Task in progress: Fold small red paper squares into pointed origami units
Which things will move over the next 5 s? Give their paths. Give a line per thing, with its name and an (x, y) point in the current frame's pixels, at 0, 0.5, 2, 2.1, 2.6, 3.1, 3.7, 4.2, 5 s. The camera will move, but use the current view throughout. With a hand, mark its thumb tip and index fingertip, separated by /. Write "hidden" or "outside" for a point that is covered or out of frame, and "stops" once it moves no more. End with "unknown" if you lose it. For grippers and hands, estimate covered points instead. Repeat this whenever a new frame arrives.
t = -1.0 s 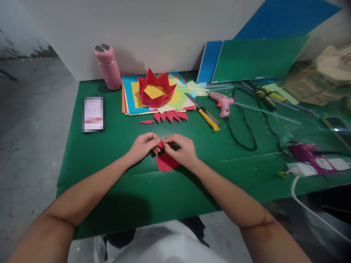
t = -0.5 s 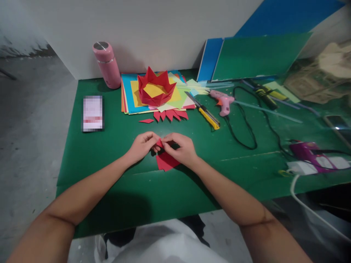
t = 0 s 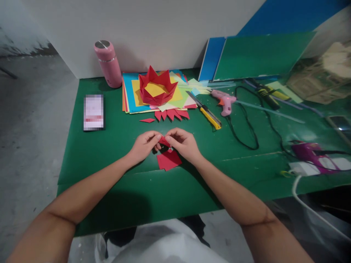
small folded red paper unit: (164, 141) (163, 142) (162, 146) (162, 146) (163, 146) (164, 142) (165, 138) (164, 134) (166, 134)

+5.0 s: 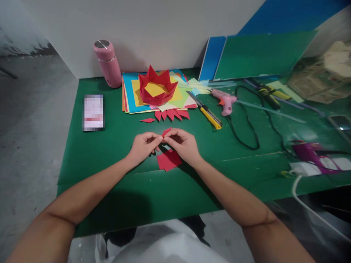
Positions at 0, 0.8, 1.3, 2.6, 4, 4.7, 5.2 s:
right hand: (163, 138)/(165, 138) (164, 138)/(168, 137) (165, 138)/(172, 134) (165, 137)/(167, 137) (164, 140)/(165, 135) (163, 140)/(167, 137) (164, 140)/(167, 138)

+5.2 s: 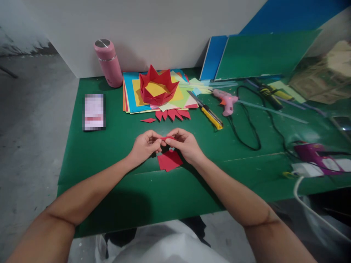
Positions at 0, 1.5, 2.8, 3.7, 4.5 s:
right hand: (165, 140)/(168, 138) (165, 138)/(164, 132) (165, 140)/(163, 142) stops

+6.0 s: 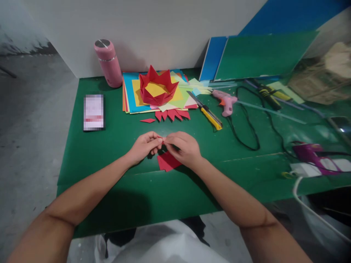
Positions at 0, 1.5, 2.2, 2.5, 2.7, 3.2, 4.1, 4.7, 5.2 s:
right hand: (166, 142)/(162, 143) (165, 141)/(166, 144) (168, 140)/(169, 142) (168, 141)/(168, 143) (168, 141)/(168, 144) (167, 141)/(166, 143) (165, 140)/(165, 131) (165, 140)/(161, 140) (166, 138)/(164, 140)

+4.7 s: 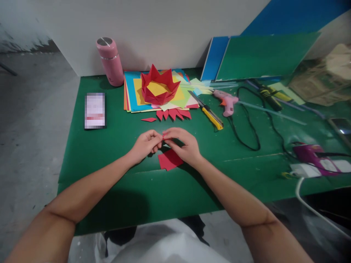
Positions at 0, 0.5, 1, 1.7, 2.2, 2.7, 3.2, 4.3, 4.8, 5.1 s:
left hand: (165, 136)/(160, 141) (166, 138)/(162, 141) (162, 136)/(160, 141) (162, 142)/(161, 142) (167, 144)/(165, 143) (164, 141)/(163, 141) (165, 140)/(163, 141) (168, 143)/(164, 140) (165, 142)/(160, 141) (165, 141)/(161, 141)
right hand: (166, 139)/(162, 139) (167, 138)/(165, 139) (166, 139)/(164, 141) (165, 140)/(165, 141) (166, 138)/(168, 138) (166, 140)/(167, 128) (165, 140)/(169, 140) (167, 136)/(169, 137) (165, 138)/(169, 140) (167, 137)/(170, 140)

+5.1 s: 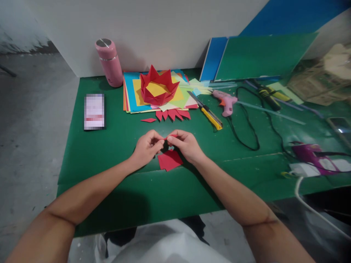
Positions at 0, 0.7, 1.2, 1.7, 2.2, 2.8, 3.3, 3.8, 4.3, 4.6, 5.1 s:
small folded red paper unit: (170, 137) (169, 137) (167, 139) (154, 128) (153, 126) (151, 121) stops
stack of red paper squares: (169, 160) (169, 160) (169, 160) (169, 160) (169, 160) (169, 157) (166, 149) (165, 149) (167, 162) stops
left hand: (165, 141)/(160, 142) (168, 139)/(160, 142) (168, 141)/(161, 143) (151, 129)/(150, 131) (152, 131)/(157, 129) (157, 134)/(159, 129) (165, 149)/(164, 144) (168, 159)/(163, 140) (172, 168)/(168, 140) (168, 149)/(165, 133) (168, 148)/(165, 132)
right hand: (166, 137)/(170, 141) (166, 140)/(167, 140) (168, 137)/(168, 139) (161, 159)/(165, 144) (166, 161)/(164, 152) (165, 149)/(163, 148) (170, 136)/(166, 133) (168, 138)/(164, 132) (166, 137)/(164, 131) (165, 145)/(164, 136) (168, 135)/(165, 135)

